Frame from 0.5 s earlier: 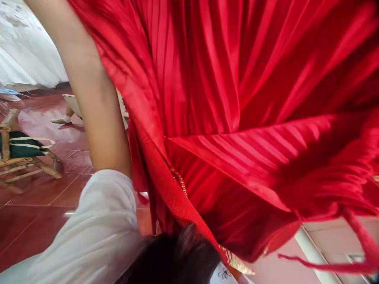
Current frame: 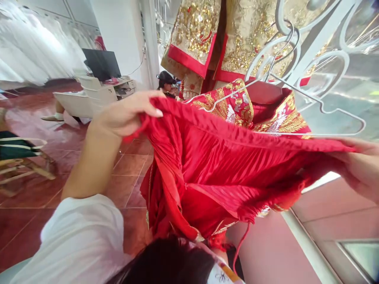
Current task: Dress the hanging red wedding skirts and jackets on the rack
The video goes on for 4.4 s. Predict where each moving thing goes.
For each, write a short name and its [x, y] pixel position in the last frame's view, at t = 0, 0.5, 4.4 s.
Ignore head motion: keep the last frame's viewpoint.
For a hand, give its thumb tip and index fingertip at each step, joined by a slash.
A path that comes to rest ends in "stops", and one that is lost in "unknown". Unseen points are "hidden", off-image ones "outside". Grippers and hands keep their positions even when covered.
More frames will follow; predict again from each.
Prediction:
red pleated skirt with gold embroidery: [228, 170] [249, 193] [242, 180]
right hand: [313, 141]/[310, 144] [327, 126]/[319, 126] [269, 162]/[257, 136]

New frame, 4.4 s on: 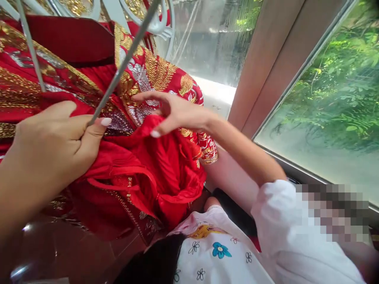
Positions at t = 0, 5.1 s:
red pleated skirt with gold embroidery: [139, 174] [117, 165]
right hand: [144, 136]/[128, 110] [164, 74]/[165, 73]

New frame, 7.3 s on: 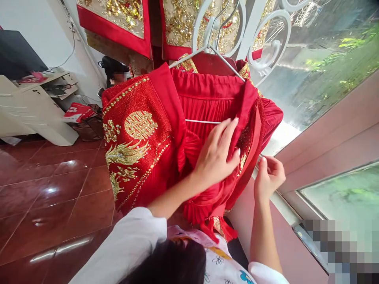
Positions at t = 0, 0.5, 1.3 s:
red pleated skirt with gold embroidery: [187, 146] [191, 147] [195, 146]
left hand: [234, 147]/[237, 124] [203, 159]/[206, 150] [183, 162]/[183, 164]

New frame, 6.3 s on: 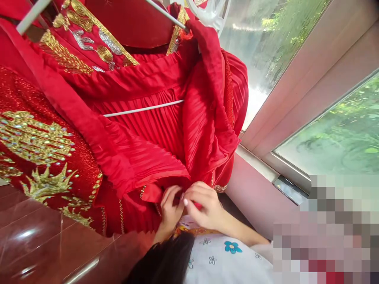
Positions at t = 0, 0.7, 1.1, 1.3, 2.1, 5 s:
red pleated skirt with gold embroidery: [133, 138] [133, 141] [134, 142] [137, 140] [136, 138] [134, 148]
left hand: [184, 194]/[183, 190] [190, 185]/[190, 186] [192, 188]/[196, 189] [191, 187]/[191, 189] [197, 195]/[192, 190] unknown
right hand: [187, 196]/[185, 201] [194, 183]/[192, 185] [198, 183]/[198, 181] [198, 188]/[191, 183] [191, 196]/[196, 198] [165, 149]/[171, 164]

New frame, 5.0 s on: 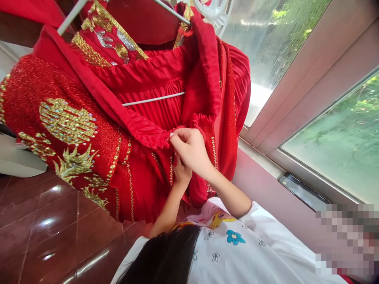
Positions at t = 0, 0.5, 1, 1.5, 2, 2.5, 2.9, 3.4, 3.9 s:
red pleated skirt with gold embroidery: [142, 134] [133, 133] [140, 132] [146, 134] [143, 135] [142, 133] [141, 131] [138, 129] [139, 129]
right hand: [170, 136]/[175, 150] [141, 91]/[136, 111] [175, 111]/[172, 127] [186, 164]/[192, 156] [194, 163]/[202, 174] [179, 176]/[182, 182] [183, 178]/[185, 178] [181, 164]/[177, 156] [188, 160]/[181, 155]

